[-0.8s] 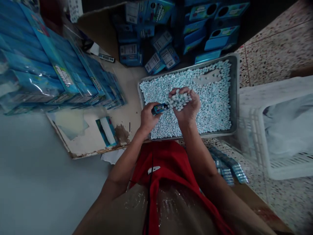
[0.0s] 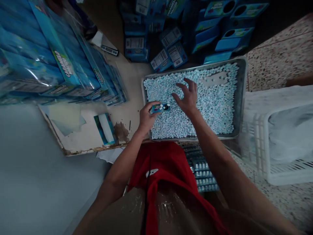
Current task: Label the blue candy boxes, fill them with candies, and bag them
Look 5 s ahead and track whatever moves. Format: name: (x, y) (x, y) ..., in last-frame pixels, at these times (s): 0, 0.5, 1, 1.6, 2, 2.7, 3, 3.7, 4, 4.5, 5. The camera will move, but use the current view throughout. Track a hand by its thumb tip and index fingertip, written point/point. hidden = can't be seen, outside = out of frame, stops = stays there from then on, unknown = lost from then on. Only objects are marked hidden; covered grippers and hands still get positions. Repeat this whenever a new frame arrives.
blue candy box: (159, 108) (159, 112) (162, 111) (163, 112) (144, 115) (119, 120) stops
blue candy box: (160, 61) (160, 61) (160, 61) (160, 61) (160, 61) (150, 64) (163, 77) (168, 103) (176, 100) (167, 100) (167, 103)
left hand: (161, 112)/(161, 105) (156, 117)/(159, 110) (164, 116)/(166, 107) (161, 115)/(162, 108) unknown
right hand: (170, 94)/(174, 84) (172, 97)/(176, 98) (206, 98)/(187, 107) (205, 110)/(197, 108) (202, 84)/(203, 83) (151, 60)/(157, 63) (160, 63)/(167, 74) (183, 104)/(184, 98) (195, 97)/(190, 97) (211, 79)/(191, 83) (215, 84)/(185, 84)

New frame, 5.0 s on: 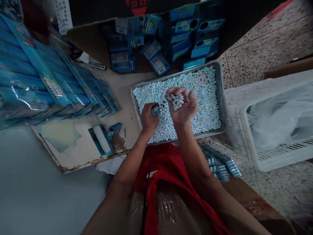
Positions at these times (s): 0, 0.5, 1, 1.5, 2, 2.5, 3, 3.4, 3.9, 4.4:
blue candy box: (156, 109) (159, 109) (148, 114) (152, 115) (155, 116) (153, 114) (153, 116) (156, 117) (156, 117) (126, 120)
blue candy box: (159, 65) (159, 65) (159, 65) (159, 65) (159, 65) (159, 65) (159, 65) (159, 65) (159, 65) (144, 74)
left hand: (156, 113)/(158, 105) (157, 113)/(159, 107) (151, 116)/(146, 111) (151, 119)/(151, 112) (155, 121)/(155, 114) (155, 117)/(153, 112) (150, 122)/(150, 116) (152, 123)/(155, 117) (154, 120)/(154, 114) (128, 123)/(124, 119)
right hand: (190, 92)/(167, 92) (187, 96)/(171, 103) (157, 100)/(165, 90) (173, 101)/(169, 105) (184, 104)/(169, 112) (175, 104)/(185, 97) unknown

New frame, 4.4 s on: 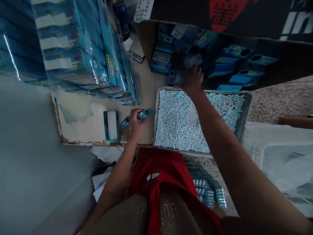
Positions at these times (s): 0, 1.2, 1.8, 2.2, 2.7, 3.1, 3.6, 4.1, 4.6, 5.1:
blue candy box: (176, 78) (176, 103) (179, 111) (180, 116) (179, 119) (177, 115) (166, 117) (170, 118) (174, 121) (164, 117)
left hand: (145, 117)/(143, 112) (178, 100)/(173, 99) (177, 115)/(178, 108) (175, 120)/(180, 112) (177, 122)/(181, 115) (177, 119)/(178, 112) (166, 121)/(167, 115) (168, 122)/(171, 116) (167, 125)/(172, 119) (166, 121)/(163, 114)
right hand: (181, 67)/(181, 75) (187, 100)/(183, 97) (219, 107)/(212, 111) (233, 110)/(215, 115) (239, 120)/(215, 123) (210, 125)/(205, 123) (181, 113)/(185, 111) (215, 113)/(202, 115) (211, 124)/(193, 125) (173, 119)/(179, 110)

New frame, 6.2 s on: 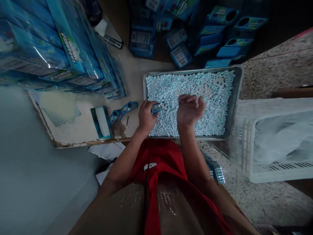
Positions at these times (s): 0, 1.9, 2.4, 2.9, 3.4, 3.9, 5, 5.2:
blue candy box: (157, 108) (123, 127) stops
blue candy box: (181, 56) (158, 112) (157, 91) (181, 98) (167, 100) (166, 102) (158, 109) (156, 112)
left hand: (155, 114)/(160, 106) (159, 111)/(155, 108) (160, 90)/(155, 89) (180, 96)/(177, 96) (167, 104)/(166, 96) (164, 107)/(165, 99) (158, 112)/(154, 106) (156, 114)/(152, 109)
right hand: (200, 97)/(187, 104) (173, 115)/(173, 118) (200, 106)/(205, 102) (197, 100)/(193, 96) (213, 91)/(204, 94) (208, 88)/(194, 96) (171, 92)/(182, 82) (169, 96)/(172, 95)

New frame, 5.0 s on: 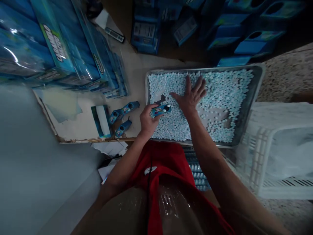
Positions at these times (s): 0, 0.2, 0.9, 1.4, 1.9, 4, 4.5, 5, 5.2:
blue candy box: (160, 111) (157, 114) (159, 112) (164, 109) (153, 110) (129, 110) (130, 115) stops
blue candy box: (144, 31) (144, 31) (144, 31) (144, 31) (144, 31) hidden (168, 135) (173, 90) (181, 97)
left hand: (159, 114)/(156, 107) (158, 116)/(153, 111) (158, 118)/(157, 112) (161, 115)/(160, 108) (155, 116)/(150, 108) (131, 122)/(131, 115) (166, 143)/(169, 128) (176, 91)/(169, 85) (178, 94)/(176, 92)
right hand: (175, 92)/(188, 82) (173, 97)/(176, 95) (190, 110)/(177, 118) (177, 121)/(182, 113) (184, 97)/(183, 104) unknown

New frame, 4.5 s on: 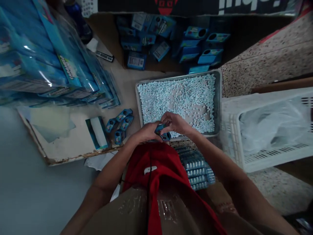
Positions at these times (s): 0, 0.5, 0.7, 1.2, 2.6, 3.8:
blue candy box: (163, 132) (160, 96) (168, 100) (185, 104) (170, 109) (154, 109)
left hand: (162, 141)/(162, 127) (163, 95)/(156, 92) (165, 98)/(163, 97) (183, 108)/(179, 102) (165, 114)/(166, 108) (154, 113)/(150, 109)
right hand: (160, 127)/(163, 121) (178, 106)/(178, 100) (180, 105)/(178, 98) (200, 101)/(191, 104) (207, 93)/(192, 101) (168, 108)/(170, 106)

